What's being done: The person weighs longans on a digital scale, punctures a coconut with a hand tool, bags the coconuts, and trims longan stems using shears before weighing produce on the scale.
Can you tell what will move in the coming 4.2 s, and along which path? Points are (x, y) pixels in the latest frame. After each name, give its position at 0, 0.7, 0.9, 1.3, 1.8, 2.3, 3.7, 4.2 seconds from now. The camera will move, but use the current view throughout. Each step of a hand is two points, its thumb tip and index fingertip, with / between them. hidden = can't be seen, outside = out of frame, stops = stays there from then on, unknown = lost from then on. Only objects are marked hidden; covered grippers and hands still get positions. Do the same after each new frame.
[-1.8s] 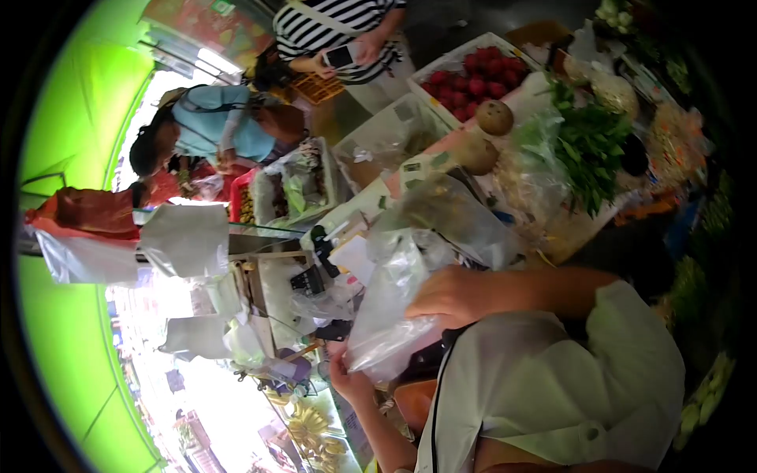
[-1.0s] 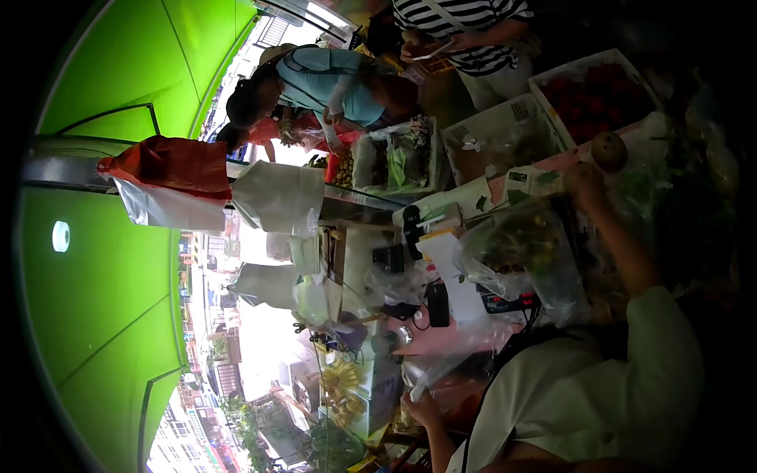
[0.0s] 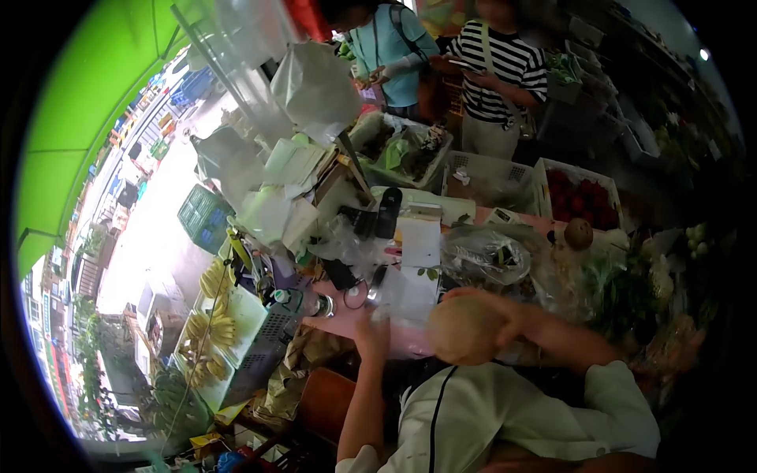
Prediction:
clear plastic bag: (405, 310) (394, 340) (379, 333) (377, 318) (391, 315) (397, 325) hidden hidden
brown husked coconut: (465, 330) (405, 319) (406, 316) (417, 310) stops
brown husked coconut: (578, 234) (578, 234) (578, 234) (578, 234) (579, 231) (576, 231) (415, 303) (410, 302)
left hand: (388, 317)/(374, 308) (350, 339)/(366, 347) (331, 331)/(345, 339) (327, 295)/(341, 304) (358, 307)/(353, 311) (363, 328)/(353, 330) (398, 325)/(396, 285) (391, 322)/(409, 296)
right hand: (502, 347)/(451, 295) (417, 335)/(394, 321) (417, 324)/(397, 313) (434, 299)/(431, 268) (576, 224)/(591, 212) (570, 227)/(591, 221) (418, 341)/(422, 278) (421, 344)/(422, 316)

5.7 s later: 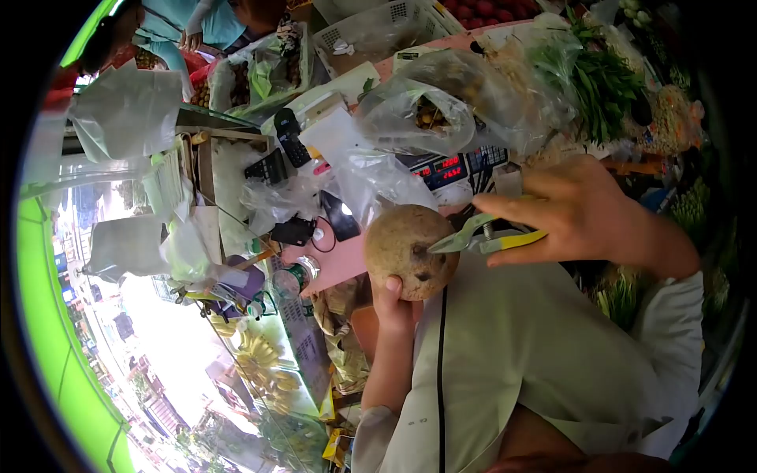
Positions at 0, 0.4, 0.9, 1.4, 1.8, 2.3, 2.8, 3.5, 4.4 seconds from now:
brown husked coconut: (410, 252) (403, 270) (407, 266) (415, 265) (418, 264) (428, 260) (404, 243) (313, 226) (306, 187)
yellow-handled shears: (483, 235) (453, 261) (455, 255) (467, 250) (461, 246) (458, 242) (443, 225) (340, 239) (325, 153)
left hand: (390, 281)/(393, 235) (389, 299)/(381, 254) (390, 292)/(385, 249) (385, 294)/(397, 243) (388, 289)/(401, 240) (386, 272)/(420, 228) (362, 271)/(398, 207) (300, 278)/(298, 207) (301, 217)/(276, 179)
right hand: (514, 256)/(495, 190) (491, 256)/(503, 235) (486, 292)/(475, 230) (483, 277)/(469, 226) (502, 264)/(461, 216) (499, 254)/(453, 213) (460, 273)/(438, 201) (406, 255)/(306, 213) (364, 172)/(311, 114)

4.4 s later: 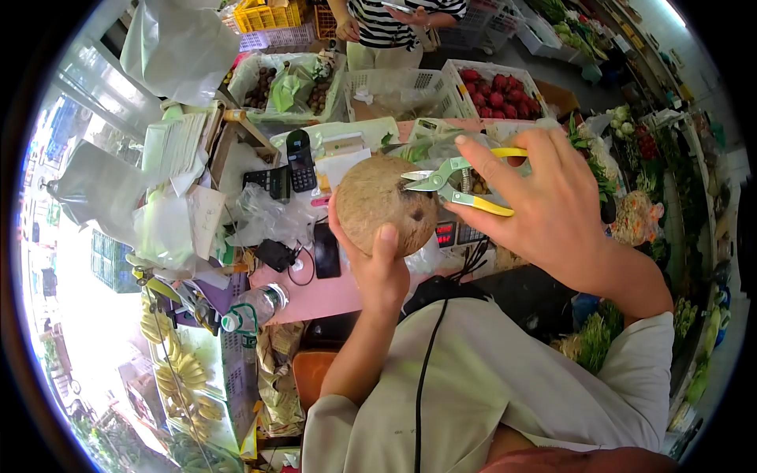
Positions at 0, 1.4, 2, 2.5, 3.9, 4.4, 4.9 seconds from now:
brown husked coconut: (386, 206) (417, 138) (398, 117) (402, 108) (384, 94) (381, 100) (382, 100)
yellow-handled shears: (461, 182) (479, 100) (444, 91) (444, 79) (437, 74) (445, 75) (436, 73)
left hand: (389, 230)/(339, 189) (390, 140)/(400, 122) (379, 118)/(385, 108) (374, 105)/(392, 101) (385, 94)/(350, 92) (354, 102)/(368, 95) (361, 104)/(370, 96)
right hand: (478, 208)/(479, 150) (474, 129)/(485, 83) (448, 110)/(455, 76) (453, 97)/(452, 62) (445, 92)/(446, 57) (457, 95)/(453, 55) (455, 94)/(445, 51)

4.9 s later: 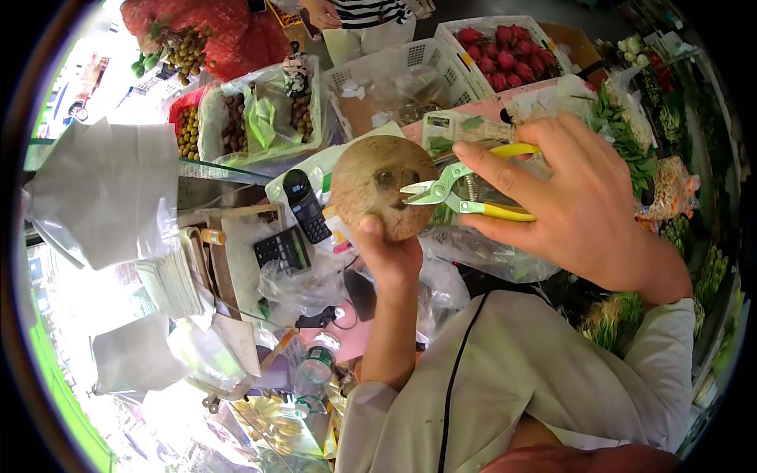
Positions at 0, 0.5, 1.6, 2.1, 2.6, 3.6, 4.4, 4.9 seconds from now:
brown husked coconut: (383, 188) hidden (417, 201) (430, 199) (423, 177) (428, 144) (455, 127) (448, 189)
yellow-handled shears: (464, 187) (472, 181) (504, 196) (488, 188) (498, 158) (485, 120) (500, 87) (570, 202)
right hand: (496, 212)/(476, 148) (520, 206)/(484, 152) (534, 227)/(523, 172) (498, 224)/(505, 173) (525, 184)/(511, 129) (495, 145)/(496, 95) (507, 112)/(501, 72) (582, 226)/(598, 176)

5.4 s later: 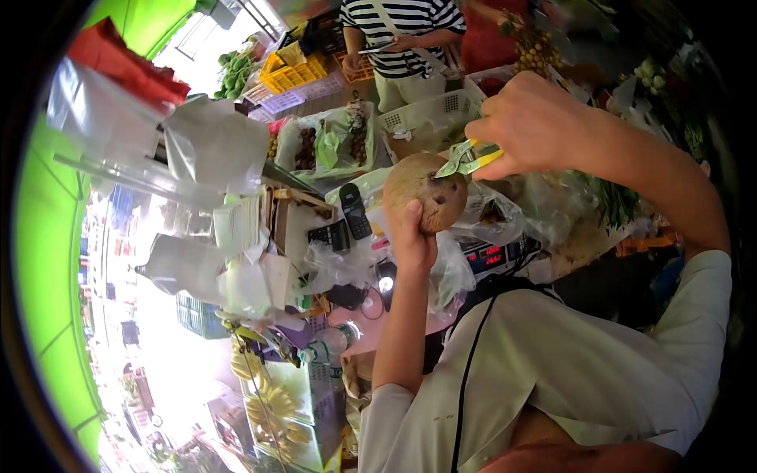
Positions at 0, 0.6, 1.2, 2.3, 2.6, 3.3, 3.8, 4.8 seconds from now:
brown husked coconut: (425, 193) (406, 194) (393, 162) (411, 212) (450, 241) (463, 275) (498, 281) (448, 293)
yellow-handled shears: (466, 161) (456, 139) (404, 125) (598, 175) (594, 250) hidden hidden hidden
left hand: (409, 203)/(402, 178) (399, 201)/(377, 184) (383, 166)/(372, 156) (379, 229)/(391, 199) (407, 251)/(426, 217) (436, 294)/(441, 261) (489, 293)/(464, 261) (440, 327)/(420, 259)
right hand: (490, 172)/(502, 134) (472, 144)/(474, 125) (428, 117)/(426, 106) (580, 181)/(584, 170) (586, 247)/(599, 241) (562, 239)/(570, 223) (506, 311)/(505, 249) (462, 321)/(432, 289)

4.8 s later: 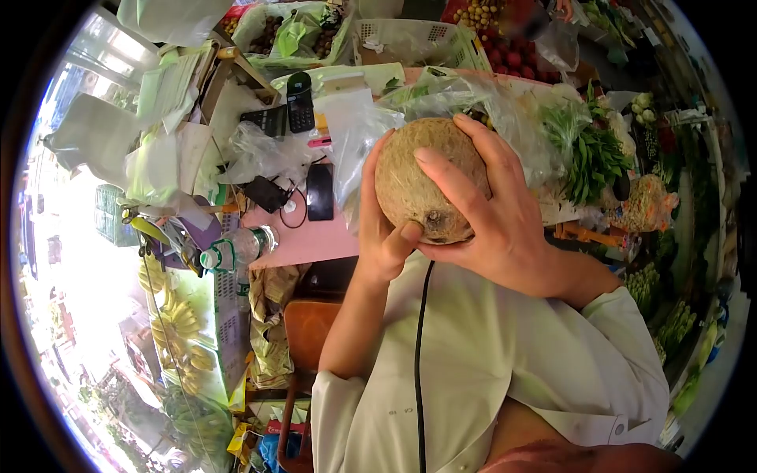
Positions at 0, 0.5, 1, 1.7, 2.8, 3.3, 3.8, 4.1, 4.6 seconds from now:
clear plastic bag: (357, 166) (357, 166) (357, 166) (357, 166) (355, 201) (340, 224) (341, 232) (326, 251) (325, 249)
brown husked coconut: (432, 181) (444, 159) (440, 181) (386, 181) (438, 184) (366, 190) (344, 259) (334, 265) (334, 254)
left hand: (417, 224)/(389, 138) (387, 147)/(402, 122) (373, 160)/(433, 144) (324, 179)/(368, 146) (334, 232)/(331, 234) (351, 257)/(338, 250) (335, 274)/(325, 270) (304, 297)/(309, 289) (281, 291)/(294, 290)
right hand: (434, 230)/(427, 157) (438, 215)/(441, 125) (477, 223)/(469, 130) (500, 161)/(450, 124) (472, 202)/(443, 150) (374, 202)/(368, 165) (350, 283)/(326, 241) (349, 281)/(317, 251) (354, 250)/(326, 224)

